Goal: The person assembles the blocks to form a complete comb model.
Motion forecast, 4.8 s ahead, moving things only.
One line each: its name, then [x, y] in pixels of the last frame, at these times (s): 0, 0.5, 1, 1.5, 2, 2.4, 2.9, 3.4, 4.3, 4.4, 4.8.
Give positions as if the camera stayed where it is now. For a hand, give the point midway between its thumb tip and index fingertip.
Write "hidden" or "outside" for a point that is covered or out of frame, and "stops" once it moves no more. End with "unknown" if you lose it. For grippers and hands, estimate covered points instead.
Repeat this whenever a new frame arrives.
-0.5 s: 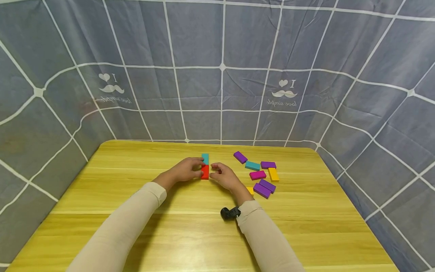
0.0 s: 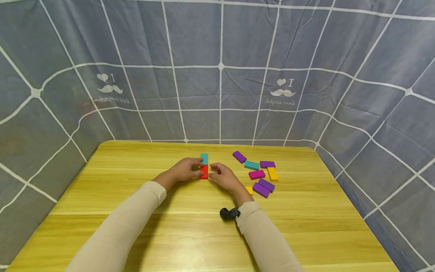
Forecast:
purple rectangular block: [261, 190] [261, 190] [261, 190] [261, 191] [259, 197] [259, 197] [259, 197] [252, 190] [214, 179] [211, 181] [206, 187]
right hand: [207, 170] [219, 169] [251, 179] [260, 190] [258, 195] [258, 197] [257, 199] [250, 191] [213, 180] [209, 181] [204, 187]

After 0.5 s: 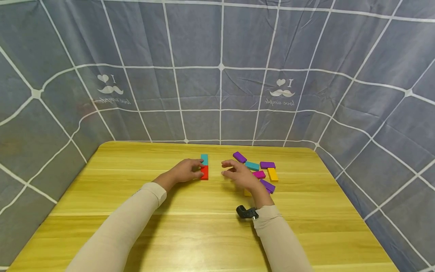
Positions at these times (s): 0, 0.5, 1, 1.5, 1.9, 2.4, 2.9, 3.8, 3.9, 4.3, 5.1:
purple rectangular block: [261, 190] [261, 190] [261, 191] [260, 197] [260, 197] [260, 197] [253, 190] [215, 180] [211, 181] [206, 188] [204, 187]
right hand: [220, 169] [251, 179] [261, 191] [259, 195] [258, 197] [258, 199] [250, 191] [213, 181] [210, 181] [204, 187] [201, 188]

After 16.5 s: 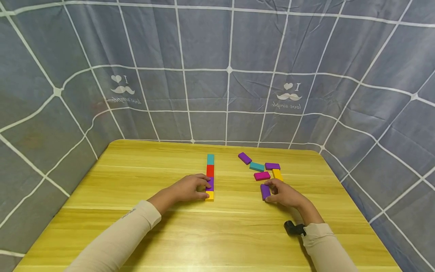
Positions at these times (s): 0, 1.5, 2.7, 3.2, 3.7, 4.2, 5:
purple rectangular block: [266, 193] [225, 198] [210, 210] stops
left hand: [207, 194] [207, 193] [207, 192] [206, 192] [207, 189] [208, 199] [206, 206]
right hand: [263, 193] [222, 200] [208, 211] [206, 209] [213, 201] [241, 178] [260, 177]

